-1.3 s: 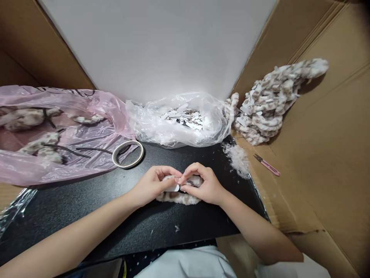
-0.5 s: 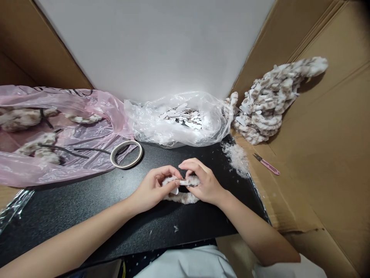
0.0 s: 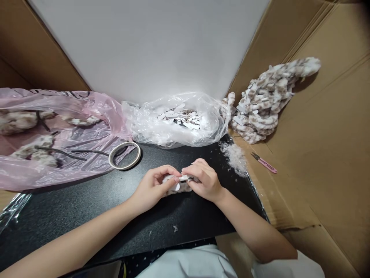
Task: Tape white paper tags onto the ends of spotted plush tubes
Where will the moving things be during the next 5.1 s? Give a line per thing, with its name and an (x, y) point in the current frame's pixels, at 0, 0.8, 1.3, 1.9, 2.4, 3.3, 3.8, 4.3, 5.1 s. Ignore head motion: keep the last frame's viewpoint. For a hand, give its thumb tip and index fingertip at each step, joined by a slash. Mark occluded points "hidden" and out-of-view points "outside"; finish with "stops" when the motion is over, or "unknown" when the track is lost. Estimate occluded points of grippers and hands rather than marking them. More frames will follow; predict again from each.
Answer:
spotted plush tube with white tag: (180, 185) (182, 178) (183, 178) (181, 178) (179, 178) (174, 174) (175, 181) (172, 180) (173, 183)
pink thread snips: (264, 163) (264, 163) (264, 163) (264, 163) (264, 163) (263, 161) (224, 160) (184, 169) (184, 172)
left hand: (181, 178)/(181, 179) (175, 181)/(179, 184) (177, 185)/(183, 191) (177, 178)/(178, 180) (179, 180)/(178, 176) (178, 169)/(179, 159) (179, 174)/(182, 162) (177, 173)/(179, 161) (181, 178)/(182, 166)
right hand: (190, 175)/(181, 173) (187, 183)/(186, 167) (182, 178)/(189, 166) (186, 177)/(191, 173) (184, 180)/(184, 172) (260, 161)/(260, 162) (222, 160)/(217, 164) (189, 171)/(191, 177) (187, 175)/(190, 177)

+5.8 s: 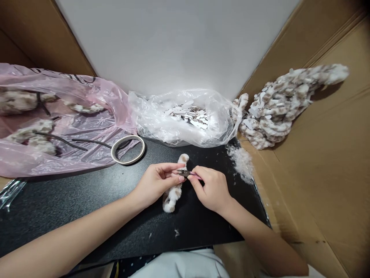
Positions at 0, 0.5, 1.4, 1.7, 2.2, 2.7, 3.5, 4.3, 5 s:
spotted plush tube with white tag: (175, 185) (175, 185) (176, 186) (176, 186) (175, 185) (177, 186) (176, 182) (197, 169) (244, 151)
pink thread snips: (191, 175) (189, 175) (189, 176) (190, 175) (191, 175) (191, 176) (265, 163) (272, 171) (272, 171)
left hand: (186, 180)/(186, 167) (188, 181)/(187, 169) (189, 181)/(187, 169) (188, 180)/(187, 168) (188, 180)/(186, 169) (190, 181)/(187, 170) (181, 170)/(183, 161) (176, 163)/(177, 154) (177, 175)/(186, 158)
right hand: (190, 176)/(192, 181) (187, 177)/(190, 180) (186, 177)/(189, 180) (188, 177)/(192, 181) (188, 177)/(192, 181) (187, 178)/(191, 182) (263, 162)/(261, 164) (216, 149)/(221, 160) (249, 115)/(249, 120)

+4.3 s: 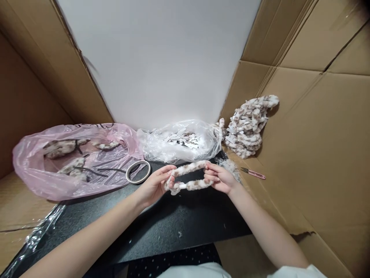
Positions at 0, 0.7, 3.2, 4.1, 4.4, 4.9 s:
spotted plush tube with white tag: (190, 177) (218, 158) hidden hidden hidden hidden
spotted plush tube with black cord: (108, 145) (108, 145) (108, 145) (39, 108) (48, 105) (135, 145)
left hand: (174, 173)/(175, 168) (176, 182)/(183, 171) unknown
right hand: (203, 161)/(208, 168) (215, 135)/(218, 138) (214, 217)/(209, 225) (195, 184)/(196, 188) (180, 180)/(177, 176) (153, 170)/(157, 152)

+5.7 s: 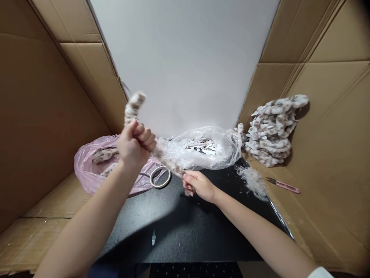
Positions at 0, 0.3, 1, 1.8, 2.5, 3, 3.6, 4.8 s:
spotted plush tube with black cord: (151, 147) (152, 155) (190, 182) (181, 192) (179, 193) (178, 194) (177, 195) (189, 198)
left hand: (138, 122)/(134, 138) (138, 121)/(130, 138) (200, 177)/(199, 186) (197, 180)/(193, 190) (197, 182)/(195, 191) (198, 183)/(194, 193) (198, 181)/(197, 190) (210, 174)/(208, 182)
right hand: (183, 175)/(187, 186) (193, 189)/(197, 198) (203, 170)/(202, 172) (194, 186)/(196, 186) (196, 185)/(198, 181) (194, 188)/(196, 187) (200, 178)/(197, 177) (208, 171)/(200, 169)

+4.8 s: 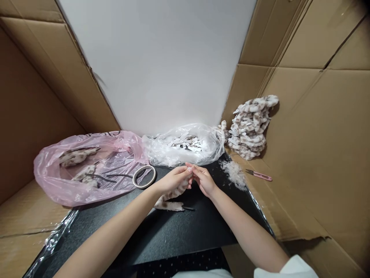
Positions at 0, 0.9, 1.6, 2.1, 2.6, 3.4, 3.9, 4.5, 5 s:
spotted plush tube with black cord: (171, 195) (168, 195) (165, 179) (162, 185) (159, 201) (176, 193) (170, 198) (142, 229) (153, 222)
left hand: (194, 170)/(192, 178) (164, 136)/(161, 151) (126, 140)/(125, 148) (118, 153)/(115, 161) (116, 179)/(111, 172) (161, 200)/(156, 205) (130, 208)/(123, 214) (133, 187)/(140, 186) (173, 187)/(169, 184)
right hand: (192, 167)/(185, 166) (159, 168)/(163, 178) (169, 186)/(180, 194) (174, 194)/(184, 201) (201, 203)/(201, 197) (220, 181)/(221, 176) (219, 188)/(218, 184) (180, 200)/(179, 189) (175, 178)/(178, 177)

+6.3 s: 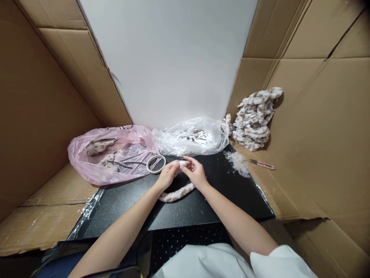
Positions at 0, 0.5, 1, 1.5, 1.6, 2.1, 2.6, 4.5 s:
spotted plush tube with black cord: (168, 197) (168, 197) (168, 197) (168, 197) (168, 197) (168, 197) (170, 195) (140, 179)
left hand: (180, 162)/(177, 170) (181, 165)/(180, 173) (180, 162)/(177, 171) (181, 163)/(178, 173) (181, 164)/(178, 173) (182, 163)/(177, 173) (180, 163)/(175, 172) (143, 170)/(143, 173)
right hand: (180, 167)/(181, 161) (179, 168)/(180, 168) (179, 170)/(178, 163) (179, 168)/(179, 168) (179, 168)/(180, 169) (182, 165)/(181, 165) (199, 151)/(196, 153) (174, 193)/(175, 174)

